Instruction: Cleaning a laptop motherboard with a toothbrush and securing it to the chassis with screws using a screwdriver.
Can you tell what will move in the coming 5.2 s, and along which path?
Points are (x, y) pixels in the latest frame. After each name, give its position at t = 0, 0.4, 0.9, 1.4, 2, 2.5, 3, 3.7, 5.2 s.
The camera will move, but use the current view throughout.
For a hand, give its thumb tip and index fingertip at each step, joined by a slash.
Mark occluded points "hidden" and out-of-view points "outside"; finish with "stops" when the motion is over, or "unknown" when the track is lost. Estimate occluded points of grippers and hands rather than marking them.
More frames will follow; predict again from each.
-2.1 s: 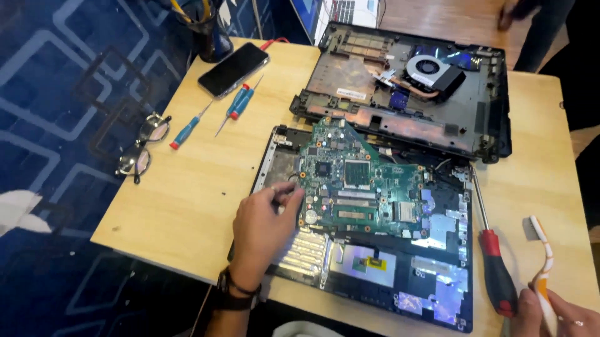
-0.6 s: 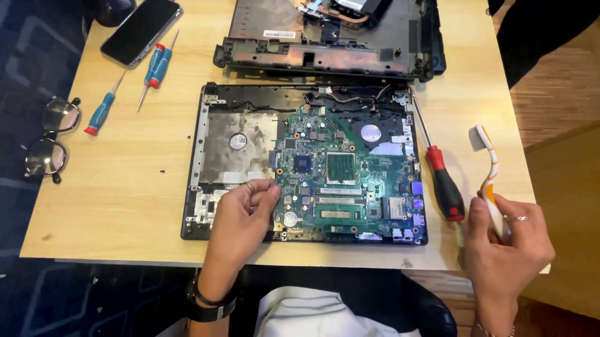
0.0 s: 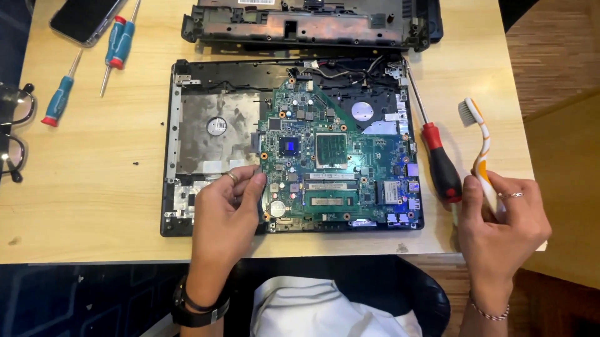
white and orange toothbrush: (483, 159) (482, 159) (482, 160) (479, 158) (460, 176) (436, 184) (476, 195) (490, 198) (453, 108)
large red and black screwdriver: (432, 139) (432, 139) (432, 139) (432, 139) (432, 139) (432, 139) (432, 139) (432, 139) (446, 131)
left hand: (262, 178)/(260, 170) (261, 179)/(260, 171) (266, 182)/(264, 175) (268, 182)/(263, 176) (274, 186)/(264, 172) (275, 186)/(267, 182) (168, 192)/(164, 183) (133, 175)/(137, 181) (331, 229)/(335, 237)
right hand: (476, 178)/(485, 175) (475, 177)/(484, 174) (474, 178)/(483, 175) (472, 177)/(482, 173) (454, 190)/(465, 184) (427, 198)/(437, 197) (454, 202)/(454, 194) (472, 216)/(466, 228) (469, 164)/(482, 151)

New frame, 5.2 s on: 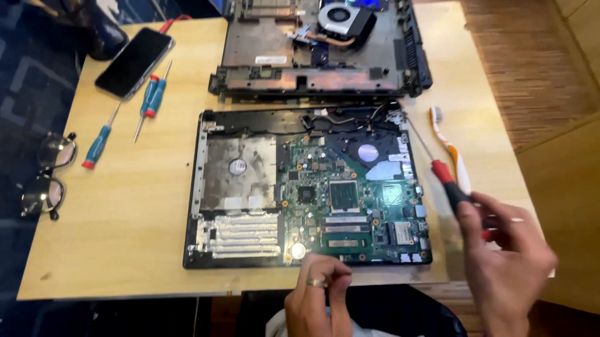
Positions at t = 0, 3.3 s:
large red and black screwdriver: (443, 174) (490, 275)
left hand: (344, 268)/(347, 276) (354, 234)/(356, 236)
right hand: (467, 205)/(478, 194) (585, 278)/(570, 274)

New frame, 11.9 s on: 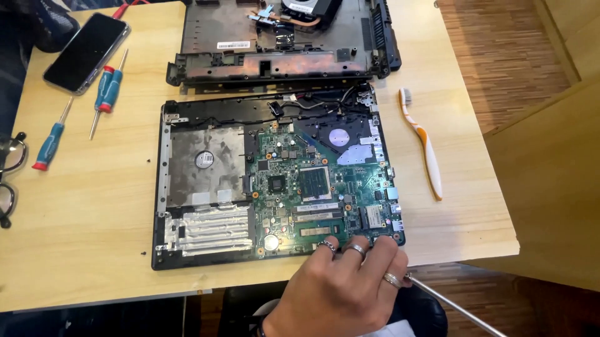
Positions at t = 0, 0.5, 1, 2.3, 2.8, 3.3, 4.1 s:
large red and black screwdriver: hidden hidden (498, 295) hidden hidden (498, 201) (433, 118)
small black screw: (408, 275) hidden hidden hidden hidden (403, 198) hidden
left hand: (405, 257)/(381, 278) (400, 246)/(379, 256) (395, 237)/(373, 258) (397, 204)/(393, 186) (391, 206)/(391, 191) (389, 200)/(388, 190) (435, 146)/(426, 127)

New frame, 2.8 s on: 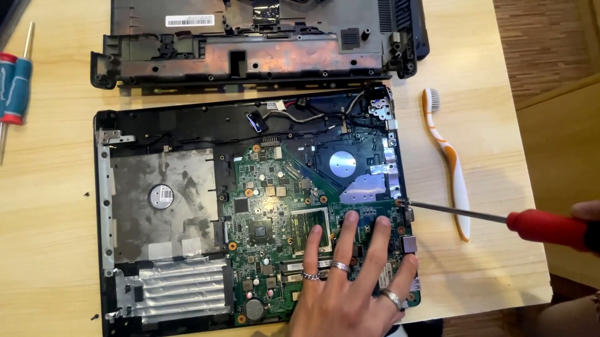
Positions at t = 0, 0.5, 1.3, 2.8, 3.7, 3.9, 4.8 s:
large red and black screwdriver: hidden (517, 217) (511, 219) (481, 224) (491, 234) (493, 217) (481, 267)
left hand: (412, 286)/(412, 260) (410, 278)/(408, 262) (501, 249)/(483, 202) (462, 235)/(459, 209) (444, 217)/(441, 224) (459, 223)/(458, 211) (444, 224)/(438, 223)

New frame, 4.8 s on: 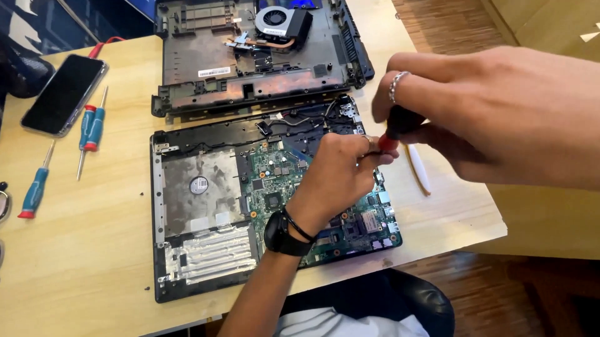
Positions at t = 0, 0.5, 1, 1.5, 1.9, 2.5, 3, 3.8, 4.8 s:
large red and black screwdriver: (390, 139) (393, 139) (408, 131) (398, 137) (409, 154) (391, 143) (392, 143) (394, 143) hidden
left hand: (390, 155)/(389, 159) (398, 160)/(394, 150) (385, 151)/(396, 149) (395, 155)/(400, 157) (395, 162)/(411, 159) (393, 158)/(393, 157) (365, 169)/(400, 170) (390, 158)/(385, 165) (381, 211)/(380, 180)
right hand: (414, 134)/(402, 118) (385, 118)/(451, 97) (402, 139)/(404, 88) (470, 127)/(398, 131) (424, 131)/(417, 114) (368, 127)/(389, 79) (379, 141)/(380, 103) (430, 124)/(401, 119) unknown

